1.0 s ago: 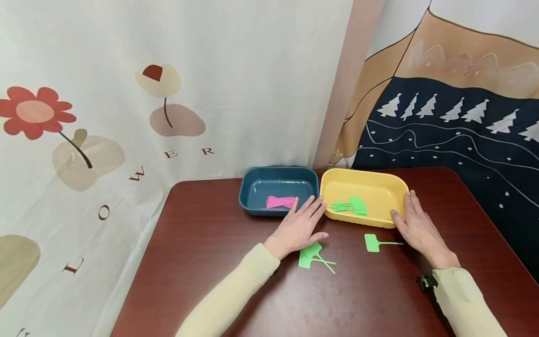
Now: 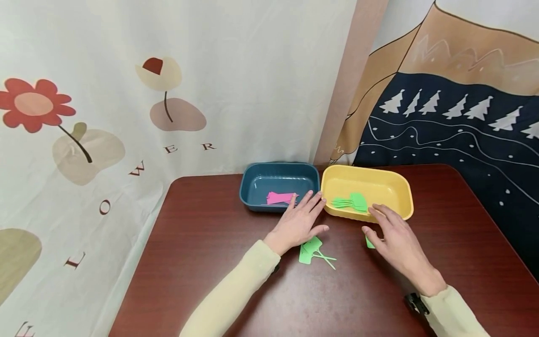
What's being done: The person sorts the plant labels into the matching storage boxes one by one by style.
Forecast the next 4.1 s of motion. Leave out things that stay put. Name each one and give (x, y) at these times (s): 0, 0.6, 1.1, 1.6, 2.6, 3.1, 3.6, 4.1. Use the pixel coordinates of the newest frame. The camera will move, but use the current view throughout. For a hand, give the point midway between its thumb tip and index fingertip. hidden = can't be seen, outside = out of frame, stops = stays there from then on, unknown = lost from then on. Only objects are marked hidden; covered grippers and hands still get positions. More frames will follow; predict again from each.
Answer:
green T-shaped plant label: (319, 250) (319, 250) (317, 249) (315, 252) (327, 248) (344, 234) (355, 204) (348, 197)
green T-shaped plant label: (312, 256) (312, 256) (312, 256) (310, 256) (322, 238) stops
left hand: (319, 214) (294, 210) (280, 213) (278, 213) (299, 210) (317, 211) unknown
right hand: (360, 221) (325, 247) (316, 260) (319, 260) (337, 254) (352, 242) (363, 213) (356, 201)

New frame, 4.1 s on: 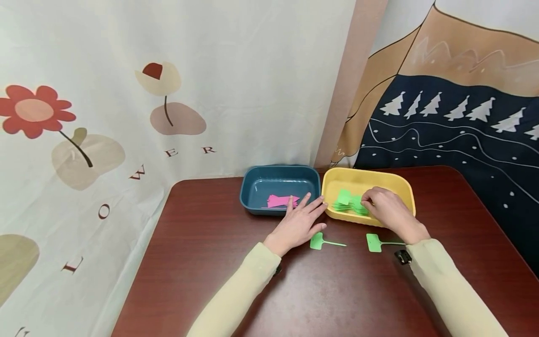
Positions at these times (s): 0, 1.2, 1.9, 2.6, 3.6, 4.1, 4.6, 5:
green T-shaped plant label: (323, 242) (323, 242) (323, 242) (322, 242) (325, 244) (332, 245) (343, 240) (351, 227)
right hand: (357, 204) (352, 209) (337, 243) (332, 246) (334, 245) (342, 250) (353, 246) (362, 235)

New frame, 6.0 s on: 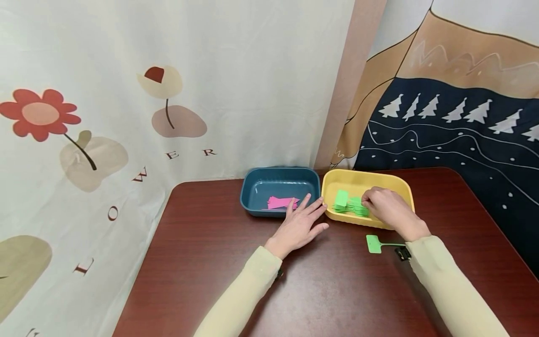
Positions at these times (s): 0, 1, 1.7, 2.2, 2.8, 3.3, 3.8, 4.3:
green T-shaped plant label: (380, 244) (380, 244) (380, 244) (380, 244) (380, 244) (378, 246) (370, 243) (360, 227)
right hand: (361, 204) (360, 203) (374, 240) (384, 247) (388, 248) (388, 249) (378, 245) (370, 232)

